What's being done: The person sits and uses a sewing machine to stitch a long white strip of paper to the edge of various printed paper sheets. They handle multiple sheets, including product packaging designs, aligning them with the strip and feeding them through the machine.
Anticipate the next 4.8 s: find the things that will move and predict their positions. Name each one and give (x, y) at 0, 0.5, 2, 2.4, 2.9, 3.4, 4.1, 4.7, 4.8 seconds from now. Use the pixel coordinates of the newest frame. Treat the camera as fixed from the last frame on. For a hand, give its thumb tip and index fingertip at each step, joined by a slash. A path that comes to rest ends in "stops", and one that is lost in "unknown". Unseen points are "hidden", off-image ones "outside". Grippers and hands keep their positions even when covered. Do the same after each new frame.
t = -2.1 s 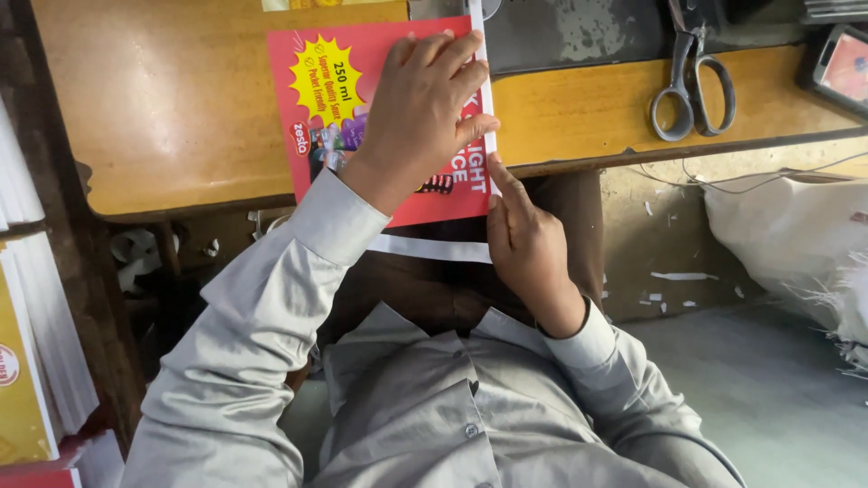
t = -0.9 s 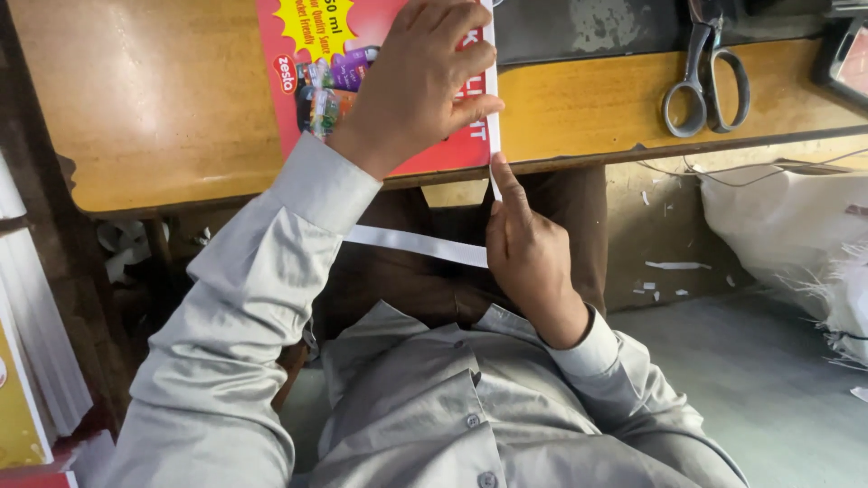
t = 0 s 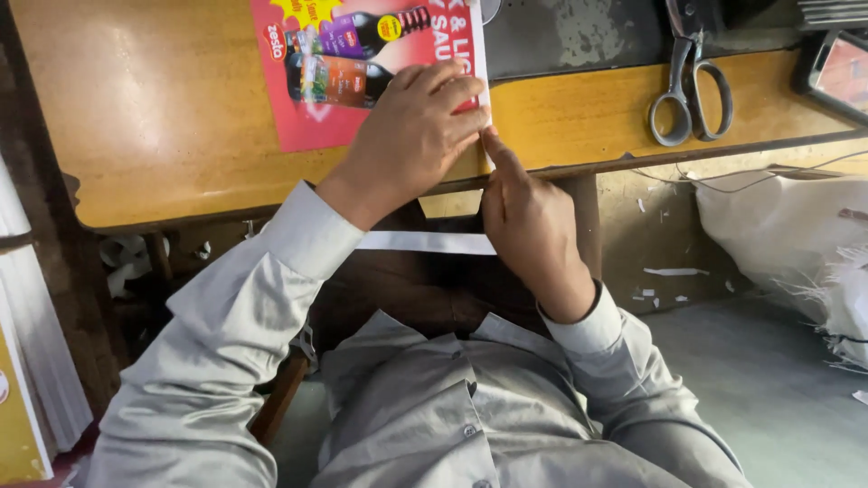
long white strip: (488, 156) (483, 108) (497, 161) (488, 150) (491, 164) (490, 150) (490, 140) stops
red soy sauce printed sheet: (369, 43) (366, 2) (309, 46) (304, 54) (304, 54) (304, 54) hidden hidden hidden
left hand: (478, 132)/(476, 122) (455, 76)/(475, 76) (466, 53)/(481, 56) (494, 89)/(474, 67) (505, 145)/(489, 91) (503, 164)/(487, 117) (507, 162)/(493, 104) (497, 151)/(483, 115) (497, 150)/(483, 114)
right hand: (498, 180)/(489, 132) (493, 124)/(481, 81) (504, 215)/(515, 169) (504, 226)/(497, 177) (502, 232)/(496, 188) (501, 233)/(495, 189) (502, 227)/(498, 184) (500, 221)/(496, 174) (499, 220)/(497, 173)

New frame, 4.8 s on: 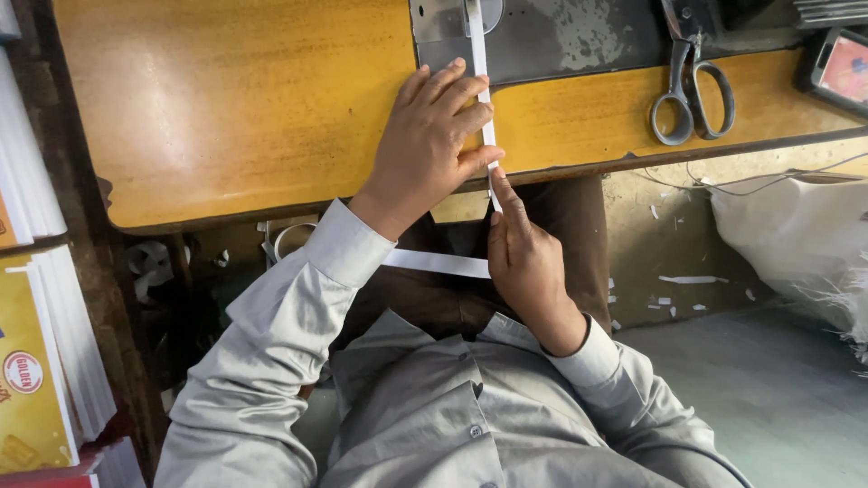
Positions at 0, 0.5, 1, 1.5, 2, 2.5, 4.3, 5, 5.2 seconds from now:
long white strip: (490, 138) (492, 172) (490, 134) (489, 104) (483, 73) (494, 76) (455, 123) stops
black-handled scissors: (688, 64) (688, 64) (688, 64) (688, 64) (688, 64) (688, 64) (620, 7) (638, 22) (647, 20)
left hand: (499, 153)/(484, 119) (497, 134)/(485, 99) (491, 93)/(475, 59) (475, 81)/(487, 67) (471, 43)/(475, 37) outside outside unknown
right hand: (502, 221)/(499, 175) (503, 199)/(496, 154) (499, 147)/(490, 110) (500, 117)/(488, 80) (495, 87)/(484, 47) (489, 97)/(484, 53) (591, 11)/outside (627, 23)/(652, 34) (648, 45)/(660, 22)

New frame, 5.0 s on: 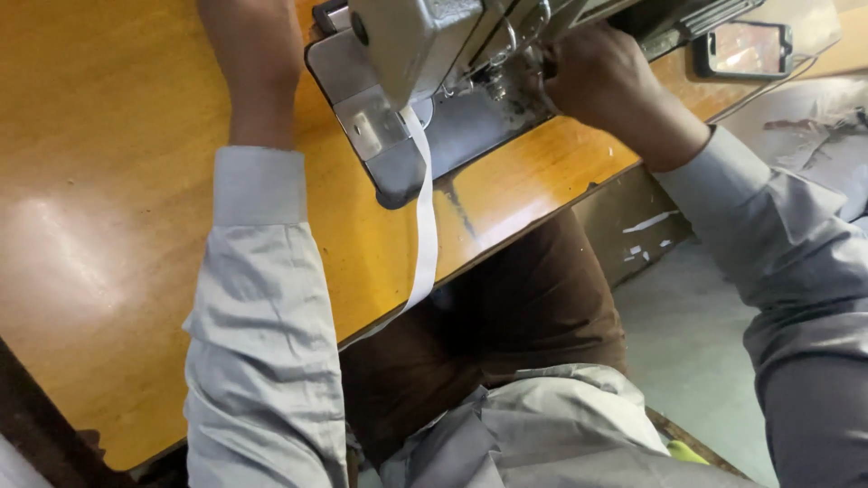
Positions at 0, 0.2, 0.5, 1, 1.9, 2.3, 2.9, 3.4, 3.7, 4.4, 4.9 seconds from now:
long white strip: (427, 230) (427, 230) (427, 230) (436, 224) (468, 237) (467, 227) (508, 302) (392, 352) (387, 338) (481, 260) (477, 260)
black-handled scissors: (545, 70) (558, 75) (572, 90) stops
right hand: (536, 76)/(561, 76) (566, 96)/(569, 73) (591, 163)/(590, 125) (541, 321)/(527, 311) (489, 287)/(473, 261) (493, 287)/(481, 240) (541, 400)/(506, 392) outside/(494, 476) outside/(488, 461) (492, 289)/(476, 238) (494, 280)/(481, 250)

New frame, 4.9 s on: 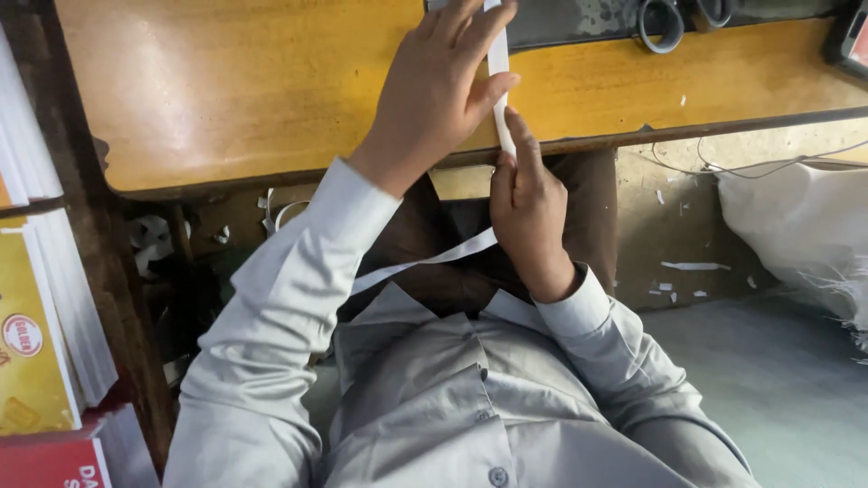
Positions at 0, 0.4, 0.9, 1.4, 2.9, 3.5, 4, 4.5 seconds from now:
long white strip: (505, 133) (502, 109) (503, 125) (503, 122) (505, 115) (502, 87) (495, 68) (513, 98)
left hand: (508, 78)/(510, 15) (516, 83)/(503, 21) (515, 93)/(501, 32) (517, 141)/(499, 88) (515, 88)/(499, 46) outside unknown
right hand: (512, 158)/(512, 114) (512, 157)/(507, 118) (508, 191)/(511, 147) (516, 208)/(509, 164) (516, 170)/(511, 128) (515, 174)/(514, 135) (509, 161)/(502, 145) (516, 185)/(523, 143)

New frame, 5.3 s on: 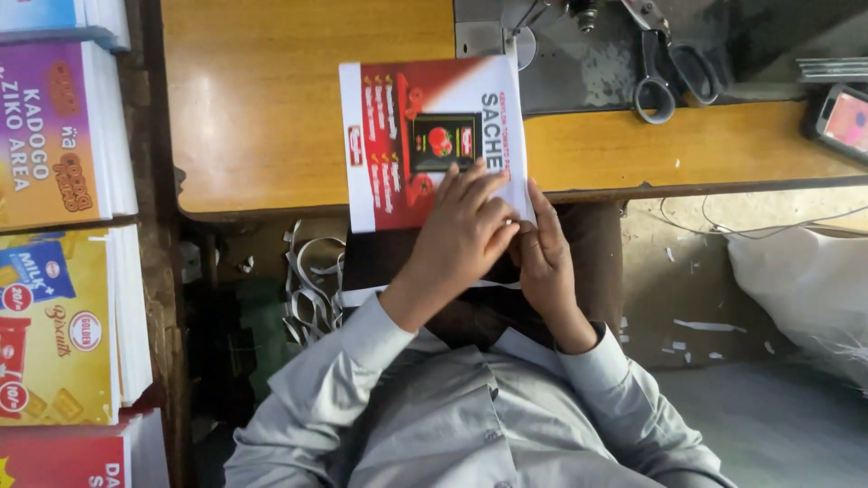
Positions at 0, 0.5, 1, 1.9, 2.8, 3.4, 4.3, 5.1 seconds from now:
long white strip: (522, 183) (524, 182) (522, 172) (519, 155) (539, 161) (523, 131) (522, 180) (518, 191)
black-handled scissors: (662, 54) (662, 54) (662, 54) (662, 54) (662, 54) (708, 72) (703, 92) (703, 92)
red and white tomato sachet sheet: (434, 142) (433, 141) (432, 140) (426, 71) (422, 38) (411, 62) (411, 62) (422, 76)
left hand: (518, 224)/(506, 214) (509, 156)/(507, 136) (526, 181)/(518, 137) (502, 136)/(512, 134) (501, 89)/(509, 77) (535, 181)/(517, 147) (502, 291)/(496, 288) (530, 163)/(525, 105)
right hand: (528, 222)/(532, 180) (521, 235)/(526, 189) (528, 240)/(525, 199) (526, 171)/(516, 140) (540, 112)/(542, 89) (715, 109)/(729, 102) (527, 204)/(535, 160) (522, 219)/(524, 179)

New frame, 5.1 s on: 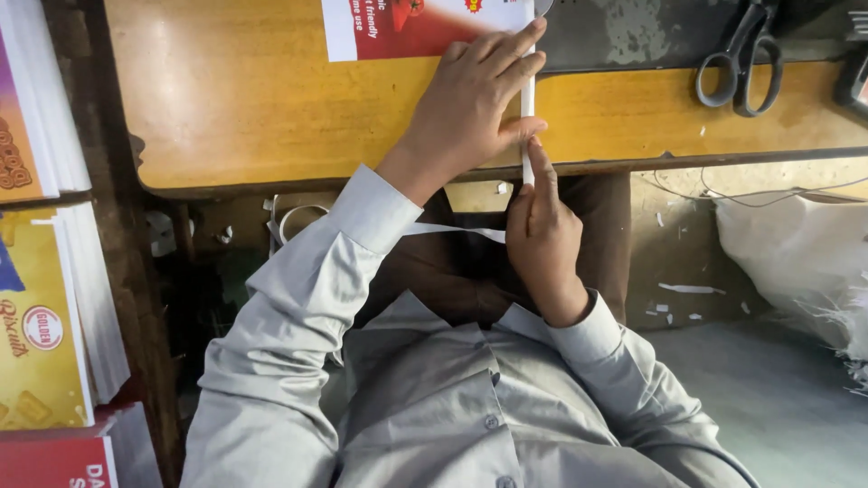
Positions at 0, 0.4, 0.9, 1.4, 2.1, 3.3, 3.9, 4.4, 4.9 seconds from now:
long white strip: (528, 160) (529, 155) (527, 145) (528, 121) (530, 143) (525, 124) (540, 161) (534, 164) (533, 155)
red and white tomato sachet sheet: (425, 20) (428, 28) outside stops
left hand: (542, 128)/(540, 60) (539, 133)/(530, 82) (540, 163)/(528, 110) (538, 135)/(530, 81) (534, 118)/(529, 79) outside (527, 218)/(517, 207) (522, 136)/(512, 128) (510, 110)/(549, 66)
right hand: (532, 192)/(536, 147) (537, 214)/(536, 171) (532, 226)/(530, 179) (539, 211)/(533, 160) (535, 213)/(536, 170) (539, 226)/(525, 190) (538, 224)/(548, 180) (535, 228)/(542, 182) (538, 229)/(538, 186)

